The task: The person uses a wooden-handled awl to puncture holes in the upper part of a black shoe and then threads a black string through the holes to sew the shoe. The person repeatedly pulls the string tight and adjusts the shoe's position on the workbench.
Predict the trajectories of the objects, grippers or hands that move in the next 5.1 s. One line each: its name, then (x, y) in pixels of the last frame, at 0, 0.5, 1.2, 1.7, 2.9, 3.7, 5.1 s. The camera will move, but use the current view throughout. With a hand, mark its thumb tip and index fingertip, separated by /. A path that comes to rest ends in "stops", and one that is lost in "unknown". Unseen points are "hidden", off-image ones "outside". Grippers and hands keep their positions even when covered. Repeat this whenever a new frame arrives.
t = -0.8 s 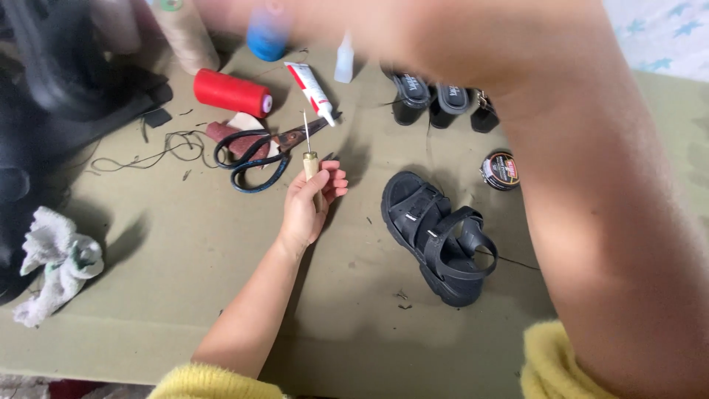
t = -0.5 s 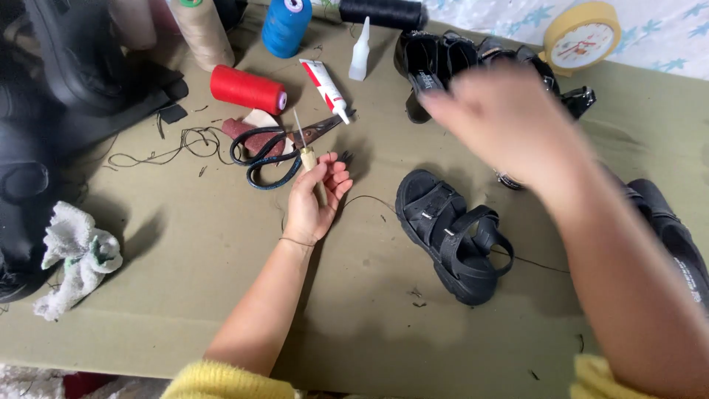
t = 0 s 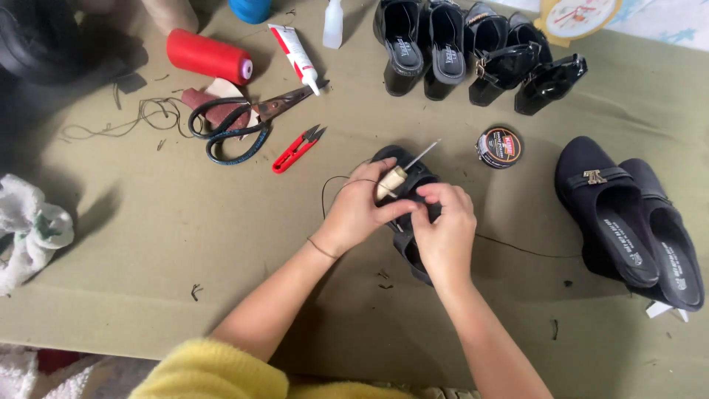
wooden-handled awl: (394, 177) (381, 176) (384, 173) (386, 172) (388, 173) (394, 181) (381, 171)
black sewing string: (346, 177) (350, 175) (355, 175) (358, 176) (361, 176) (354, 183) (375, 183)
left hand: (415, 208)/(393, 166) (395, 199)/(373, 194) (396, 197)/(375, 192) (397, 196)/(376, 190) (402, 197)/(380, 188) (403, 216)/(395, 174) (389, 195)/(390, 190)
right hand: (418, 205)/(421, 195) (414, 200)/(415, 187) (414, 190)/(422, 190) (423, 185)/(427, 189) (431, 217)/(421, 189) (425, 202)/(424, 187) (411, 204)/(408, 197)

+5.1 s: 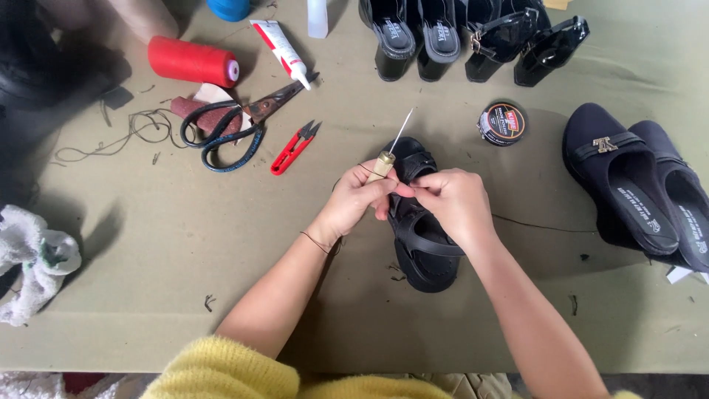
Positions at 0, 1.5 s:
black sewing string: (379, 175) (351, 200)
left hand: (395, 186)/(396, 181) (172, 168)/(173, 167)
right hand: (418, 192)/(414, 186) (444, 196)/(440, 193)

